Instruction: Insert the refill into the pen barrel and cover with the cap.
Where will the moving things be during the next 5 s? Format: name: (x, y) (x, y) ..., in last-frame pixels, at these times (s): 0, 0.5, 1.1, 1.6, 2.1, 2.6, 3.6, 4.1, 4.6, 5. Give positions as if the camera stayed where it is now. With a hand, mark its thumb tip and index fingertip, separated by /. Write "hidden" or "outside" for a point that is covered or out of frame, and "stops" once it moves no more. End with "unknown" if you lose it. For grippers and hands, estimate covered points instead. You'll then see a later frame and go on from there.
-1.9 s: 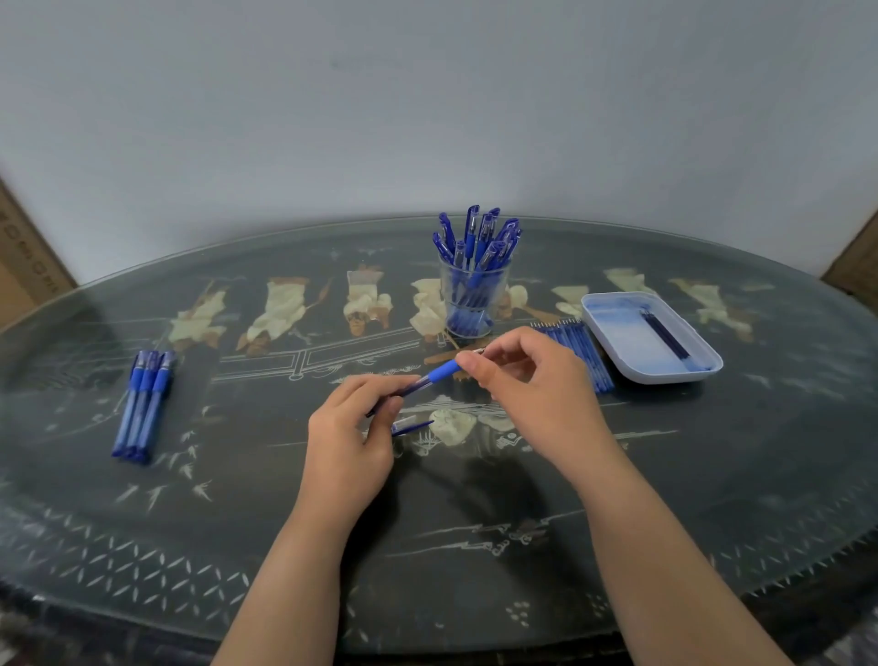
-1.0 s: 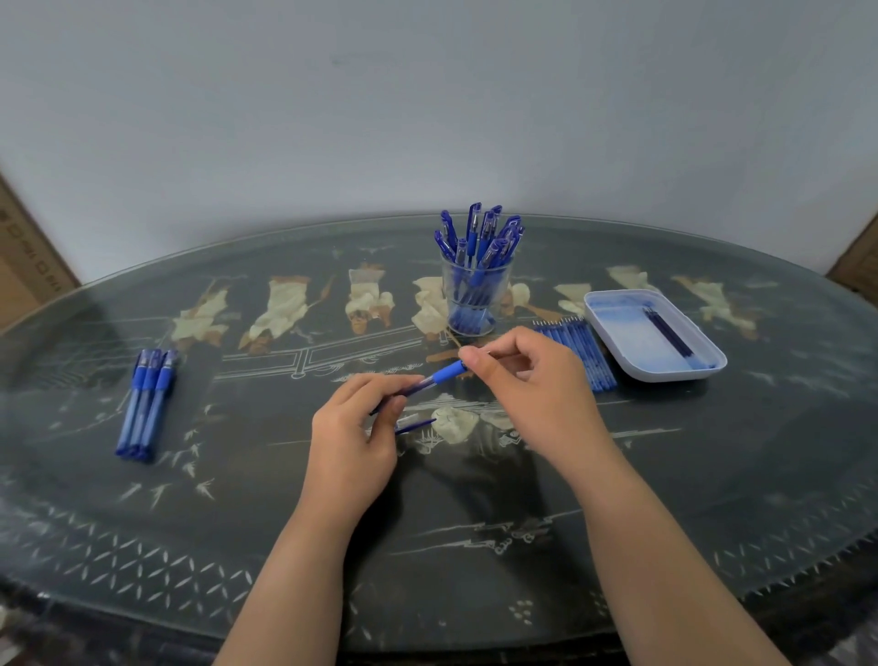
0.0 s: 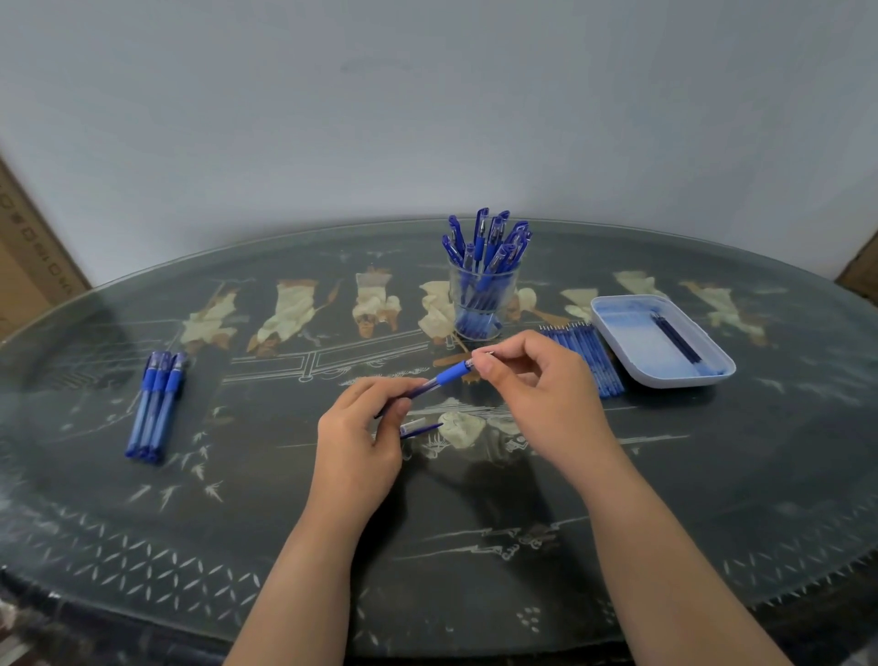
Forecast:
blue gel pen: (436, 382) (359, 347) (414, 370) (435, 384) (443, 384) (441, 382) (430, 375) (547, 196) (487, 231) (476, 259)
clear and blue pen cap: (420, 431) (420, 431) (499, 353) (503, 340) (482, 346) (468, 337) (464, 338) (597, 132) (499, 185) (482, 222)
left hand: (397, 406)/(424, 384) (349, 387)/(357, 365) (386, 400)/(408, 375) (399, 411)/(425, 387) (409, 420)/(434, 395) (417, 427)/(431, 405) (411, 409)/(418, 388) (343, 388)/(350, 370) stops
right hand: (476, 359)/(475, 362) (426, 411)/(414, 365) (497, 357)/(503, 323) (508, 340)/(513, 318) (484, 355)/(484, 338) (472, 348)/(468, 336) (460, 355)/(462, 318) (592, 148)/(607, 98) (501, 201)/(492, 170) (481, 234)/(483, 215)

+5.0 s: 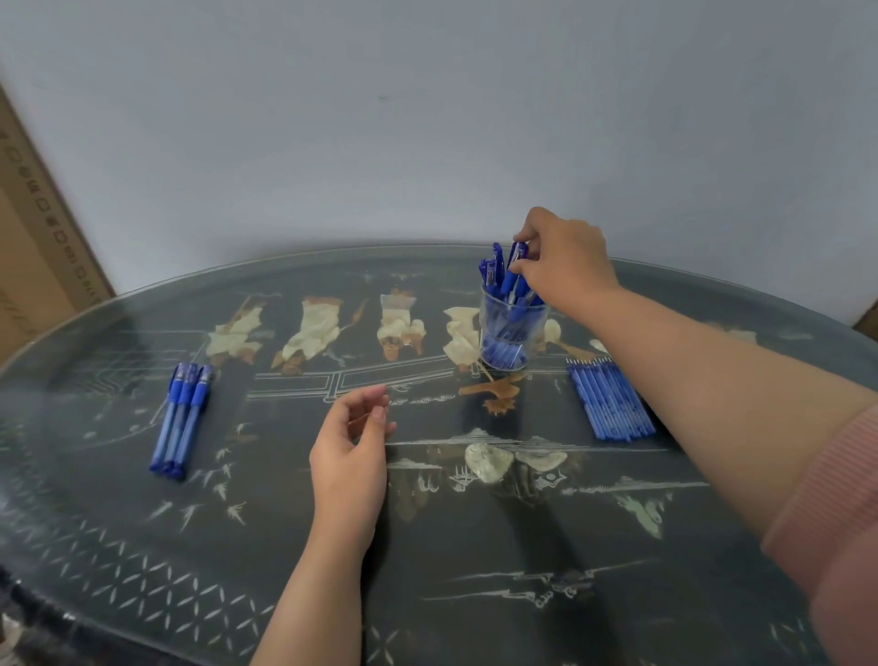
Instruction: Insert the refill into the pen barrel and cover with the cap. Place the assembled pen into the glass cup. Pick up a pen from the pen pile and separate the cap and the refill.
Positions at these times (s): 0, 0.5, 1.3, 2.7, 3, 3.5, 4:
blue gel pen: (192, 419) (192, 419) (192, 419) (192, 406) (205, 397) (513, 468) (539, 465)
clear and blue pen cap: (204, 378) (204, 378) hidden (168, 374) (169, 358) (461, 445) (502, 468)
left hand: (376, 414)/(386, 396) (374, 413)/(386, 396) (178, 416)/(182, 398) (104, 421)/(118, 402) (90, 418)/(106, 401) (347, 430)/(354, 406) (480, 456)/(491, 451)
right hand: (517, 266)/(520, 247) (513, 263)/(508, 247) (402, 486)/(381, 458) (212, 417)/(212, 434) (225, 420)/(222, 423) (540, 489)/(533, 483) (565, 475)/(554, 467)

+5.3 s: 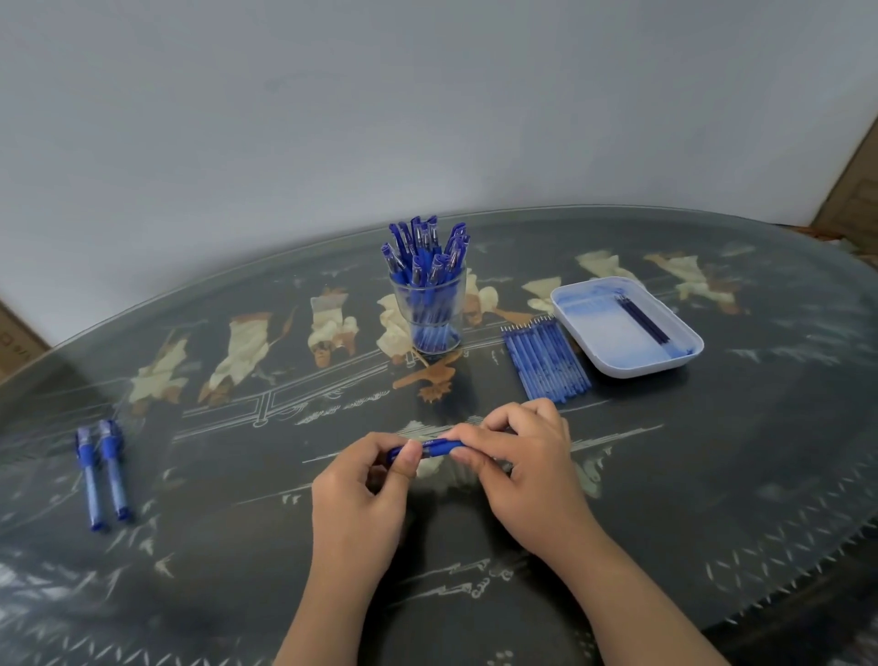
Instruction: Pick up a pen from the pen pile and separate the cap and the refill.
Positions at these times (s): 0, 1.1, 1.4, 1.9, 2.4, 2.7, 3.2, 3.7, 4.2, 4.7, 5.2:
blue gel pen: (453, 446) (472, 434) (465, 443) (463, 445) (465, 444) (465, 443) (462, 446) (464, 444) (467, 440) (467, 440) (475, 419)
silver pen tip cone: hidden (426, 431) (420, 439) (420, 442) (418, 441) (418, 441) (415, 442) (408, 437) (387, 448) (369, 459) (372, 463)
pale blue pen refill: hidden hidden hidden hidden hidden hidden hidden hidden (416, 437) (419, 435) (438, 380)
left hand: (416, 448)/(423, 459) (436, 462)/(426, 421) (422, 451)/(424, 441) (425, 445)/(422, 443) (434, 450)/(419, 419) (439, 458)/(420, 418) (427, 455)/(420, 435) (416, 440)/(413, 448) (374, 438)/(377, 434) (371, 473)/(377, 448) (365, 447)/(365, 429)
right hand: (455, 448)/(444, 425) (462, 437)/(449, 417) (456, 440)/(444, 423) (454, 441)/(444, 420) (456, 440)/(442, 420) (455, 441)/(442, 421) (455, 442)/(441, 421) (456, 442)/(441, 421) (456, 439)/(445, 423) (456, 438)/(444, 420) (465, 420)/(467, 393)

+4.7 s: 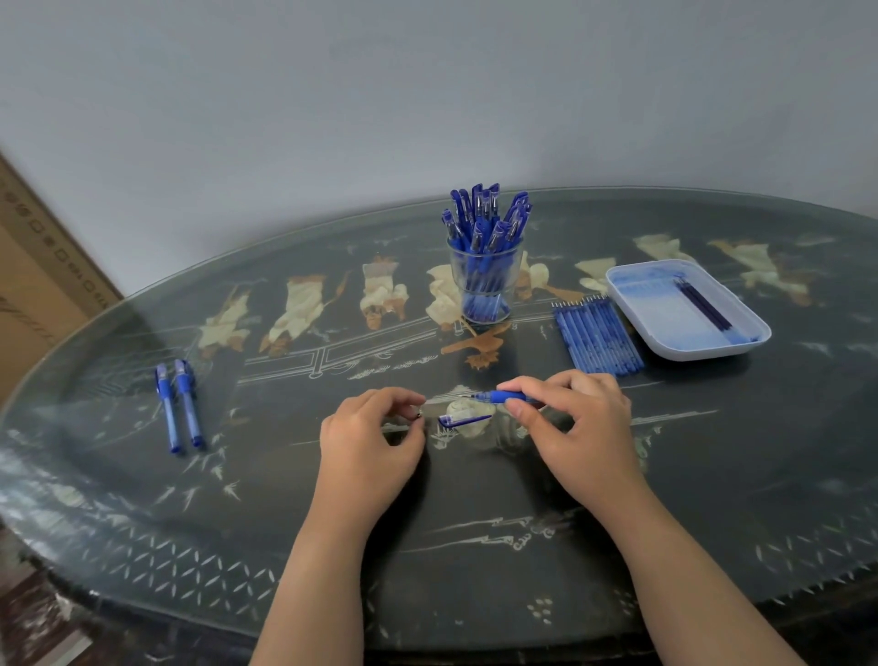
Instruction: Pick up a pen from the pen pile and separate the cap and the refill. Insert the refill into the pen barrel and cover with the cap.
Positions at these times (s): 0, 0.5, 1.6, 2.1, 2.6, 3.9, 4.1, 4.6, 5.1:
blue gel pen: (524, 398) (535, 377) (500, 405) (368, 342) (361, 344) (366, 344) (371, 346) (392, 347) (397, 350)
pale blue pen refill: (469, 395) (497, 341) (595, 340) (570, 273) (555, 331) (556, 344) stops
left hand: (420, 428)/(429, 405) (420, 400)/(421, 384) (478, 446)/(491, 416) (389, 380)/(376, 365) (381, 375)/(372, 357) (382, 375)/(374, 354) (385, 375)/(378, 352) (401, 377)/(399, 354) (405, 381)/(403, 355)
right hand: (506, 403)/(495, 384) (518, 384)/(522, 358) (590, 347)/(586, 319) (588, 243)/(581, 221) (548, 308)/(548, 276) (544, 320)/(551, 289) (543, 309)/(552, 286) (719, 316)/(701, 313) (722, 324)/(708, 319)

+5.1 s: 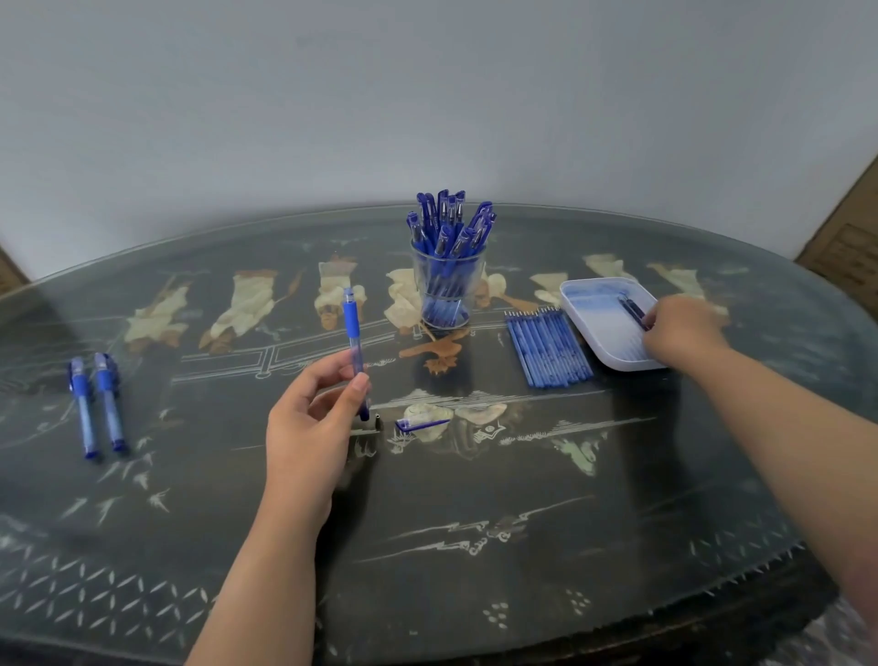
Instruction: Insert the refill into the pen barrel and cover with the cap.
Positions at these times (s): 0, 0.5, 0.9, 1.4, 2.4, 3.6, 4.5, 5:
blue gel pen: (357, 350) (358, 351) (390, 365) (411, 375) (406, 375) (394, 367) (402, 374) (404, 374)
silver pen tip cone: (379, 423) (379, 423) (379, 423) hidden hidden (438, 312) (436, 336) (443, 330)
dark blue pen refill: (637, 316) (630, 279) (564, 268) (517, 298) (471, 305) hidden hidden hidden
left hand: (364, 383)/(363, 356) (363, 384)/(362, 356) (377, 398)/(390, 366) (388, 408)/(409, 373) (384, 404)/(405, 370) (375, 399)/(395, 368) (380, 404)/(400, 375) (381, 405)/(401, 373)
right hand: (660, 339)/(648, 334) (647, 310)/(637, 302) (525, 303)/(524, 288) (486, 315)/(488, 305) (449, 335)/(439, 329) (449, 319)/(443, 314) (437, 332)/(441, 336) (429, 340)/(436, 325)

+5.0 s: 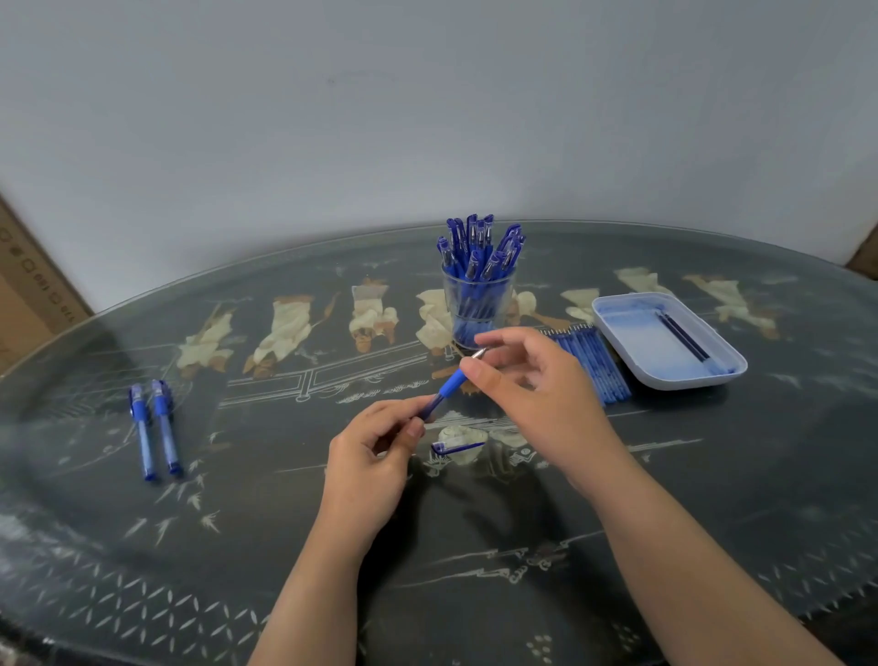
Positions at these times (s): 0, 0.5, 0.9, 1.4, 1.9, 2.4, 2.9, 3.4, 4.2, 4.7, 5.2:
blue gel pen: (439, 398) (439, 399) (439, 400) (436, 398) (438, 399) (423, 387) (421, 387) (448, 403) stops
clear and blue pen cap: (457, 448) (457, 448) (457, 448) (457, 448) (457, 448) (457, 448) (484, 379) (514, 342) (473, 348) stops
silver pen tip cone: (477, 356) (474, 358) (478, 358) (471, 356) (476, 359) (454, 341) (449, 338) (485, 365) hidden hidden hidden
left hand: (417, 428)/(436, 398) (416, 428)/(435, 399) (416, 428)/(438, 398) (412, 427)/(434, 397) (414, 428)/(435, 397) (403, 422)/(419, 394) (405, 422)/(419, 394) (425, 436)/(446, 404) (448, 446)/(452, 413) stops
right hand: (463, 366)/(470, 349) (469, 365)/(464, 355) (463, 363)/(473, 362) (468, 362)/(462, 347) (465, 359)/(470, 359) (461, 379)/(466, 353) (486, 390)/(477, 346) (522, 346)/(517, 316) (473, 373)/(460, 321) stops

